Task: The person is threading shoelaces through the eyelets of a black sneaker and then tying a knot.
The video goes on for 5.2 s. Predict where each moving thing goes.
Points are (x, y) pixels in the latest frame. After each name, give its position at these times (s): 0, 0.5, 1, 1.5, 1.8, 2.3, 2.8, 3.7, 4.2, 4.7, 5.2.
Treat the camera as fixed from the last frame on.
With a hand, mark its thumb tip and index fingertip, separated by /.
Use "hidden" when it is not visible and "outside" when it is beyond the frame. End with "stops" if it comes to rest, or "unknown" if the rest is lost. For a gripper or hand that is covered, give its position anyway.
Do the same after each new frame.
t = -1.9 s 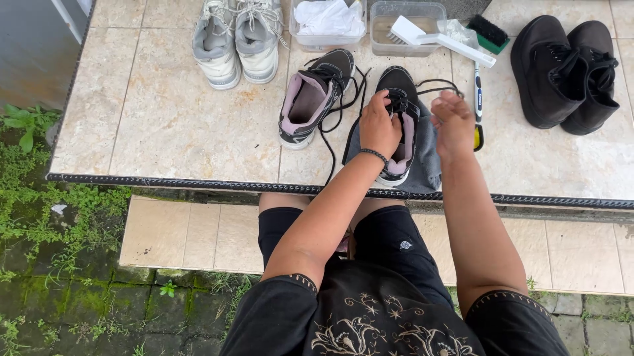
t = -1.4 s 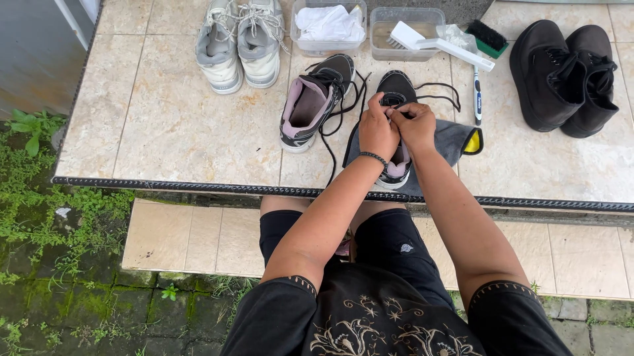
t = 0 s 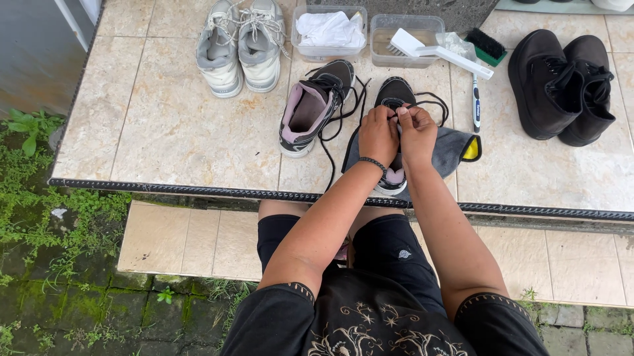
black shoelace: (418, 105) (419, 106) (418, 104) (411, 110) (413, 113) (408, 112) (407, 114) (408, 114) (413, 110) (407, 110) (403, 108)
left hand: (393, 118)/(390, 115) (392, 117)/(390, 115) (398, 120)/(395, 110) (394, 114)/(396, 111) (380, 113)/(386, 109) (398, 115)/(398, 115) (379, 113)/(381, 115) (393, 115)/(390, 117) (403, 115)/(394, 99) (392, 107)/(392, 103) (397, 113)/(404, 99)
right hand: (401, 108)/(400, 113) (406, 109)/(403, 117) (405, 109)/(401, 113) (407, 108)/(406, 112) (426, 110)/(423, 111) (409, 109)/(404, 112) (432, 112)/(427, 116) (418, 111)/(413, 112) (416, 107)/(414, 109) (419, 101)/(419, 99) (402, 106)/(409, 103)

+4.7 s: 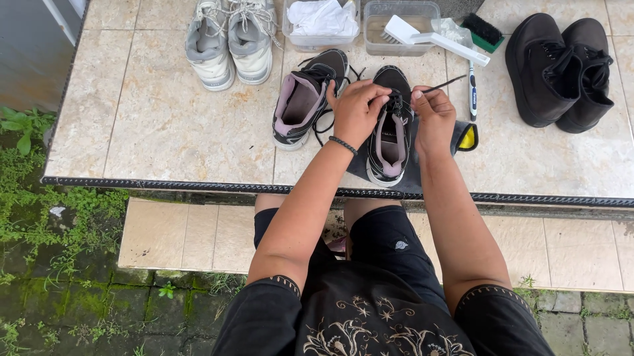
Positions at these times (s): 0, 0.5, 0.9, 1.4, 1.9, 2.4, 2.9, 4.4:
left hand: (389, 96)/(389, 93) (394, 103)/(401, 88) (386, 102)/(392, 97) (397, 106)/(394, 101) (399, 110)/(396, 108) (396, 117)/(388, 117) (396, 120)/(390, 117) (398, 116)/(393, 114)
right hand: (416, 90)/(417, 88) (400, 95)/(406, 92) (392, 121)/(403, 106) (409, 119)/(408, 108) (405, 117)/(404, 111) (407, 117)/(406, 109) (406, 118)/(406, 109) (406, 111)/(406, 109)

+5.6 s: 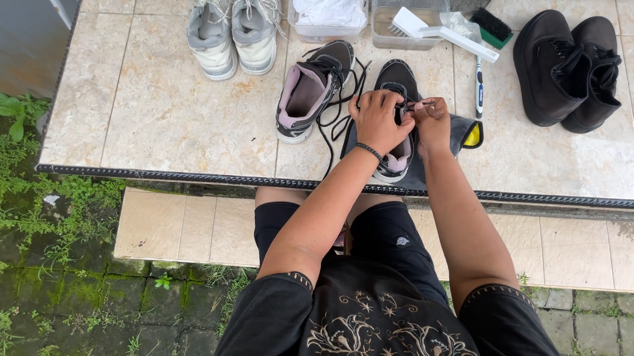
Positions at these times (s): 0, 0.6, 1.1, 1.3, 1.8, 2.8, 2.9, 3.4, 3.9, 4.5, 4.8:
black shoelace: (406, 106) (410, 105) (414, 101) (414, 104) (419, 100) stops
left hand: (408, 117)/(400, 103) (404, 116)/(395, 105) (403, 117)/(393, 104) (403, 118)/(394, 104) (403, 117)/(393, 103) (403, 116)/(394, 102) (403, 116)/(393, 100) (404, 117)/(391, 95) (407, 119)/(390, 95) (388, 126)/(381, 98) (387, 126)/(379, 99)
right hand: (418, 103)/(420, 102) (403, 109)/(404, 103) (434, 99)/(424, 103) (402, 106)/(403, 103) (416, 100)/(416, 101) (410, 101)/(414, 102) (410, 103)/(411, 107) (407, 105)/(408, 108) (409, 105)/(409, 110) (418, 106)/(414, 111) (413, 104)/(413, 111)

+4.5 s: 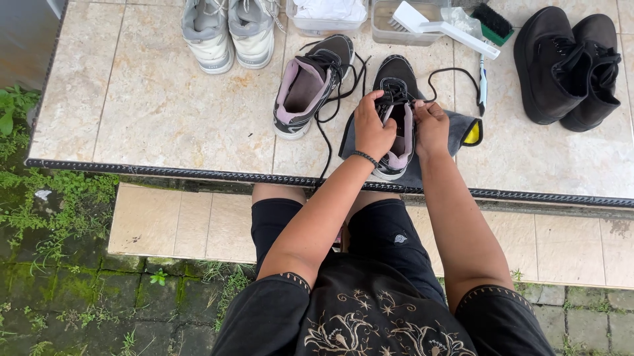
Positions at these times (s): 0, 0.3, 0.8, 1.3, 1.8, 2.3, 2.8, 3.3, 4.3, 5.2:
left hand: (388, 122)/(382, 93) (388, 121)/(379, 94) (389, 121)/(381, 97) (388, 121)/(383, 97) (382, 119)/(381, 98) (391, 123)/(381, 111) (384, 122)/(383, 117) (387, 117)/(378, 110) (382, 114)/(376, 110) (385, 111)/(378, 103)
right hand: (418, 101)/(415, 106) (413, 100)/(413, 106) (418, 100)/(418, 107) (426, 99)/(422, 103) (424, 99)/(422, 107) (407, 106)/(420, 101) (423, 108)/(419, 121) (415, 110)/(417, 119) (415, 110)/(414, 117) (409, 109)/(412, 113)

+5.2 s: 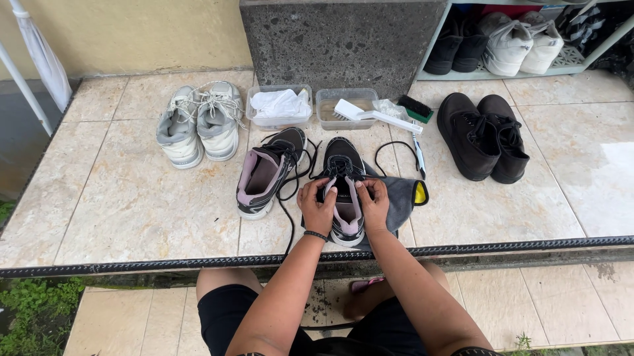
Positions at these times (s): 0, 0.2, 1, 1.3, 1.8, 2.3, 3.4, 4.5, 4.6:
black shoelace: (371, 174) (371, 174) (370, 172) (367, 166) (365, 172) (363, 171) (354, 179) (344, 175) (346, 178)
left hand: (334, 187)/(328, 181) (334, 187)/(328, 180) (334, 190)/(329, 180) (334, 190)/(329, 181) (332, 189)/(326, 185) (334, 192)/(326, 187) (346, 182)/(348, 175) stops
right hand: (357, 183)/(362, 185) (356, 182)/(360, 182) (363, 172)/(358, 172) (374, 161)/(368, 162) (365, 176)/(372, 167) (352, 176)/(355, 176) (349, 181)/(351, 180) (354, 188)/(352, 172) (354, 185)/(350, 186)

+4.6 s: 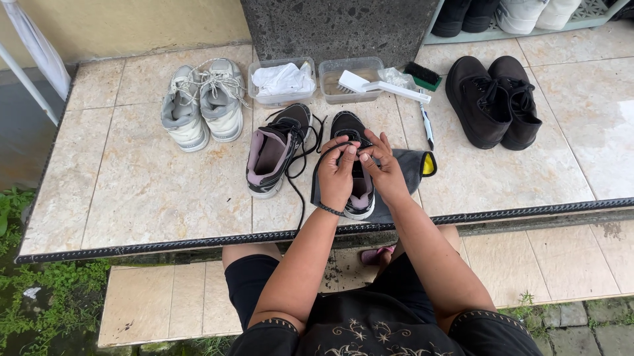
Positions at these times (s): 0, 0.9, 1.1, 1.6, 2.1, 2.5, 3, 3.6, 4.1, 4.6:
left hand: (352, 146)/(357, 146) (317, 141)/(324, 140) (313, 140)/(319, 138) (336, 144)/(328, 141) (353, 159)/(350, 157) (360, 165)/(356, 163) (342, 155)/(338, 153) (325, 155)/(332, 154) (334, 153)/(336, 152) (342, 154)/(339, 154)
right hand: (362, 153)/(357, 155) (386, 150)/(381, 155) (393, 145)/(388, 151) (381, 142)/(384, 131) (354, 172)/(360, 154) (360, 169)/(363, 163) (355, 145)/(358, 137) (343, 159)/(346, 154) (346, 158)/(348, 154) (349, 159)/(351, 156)

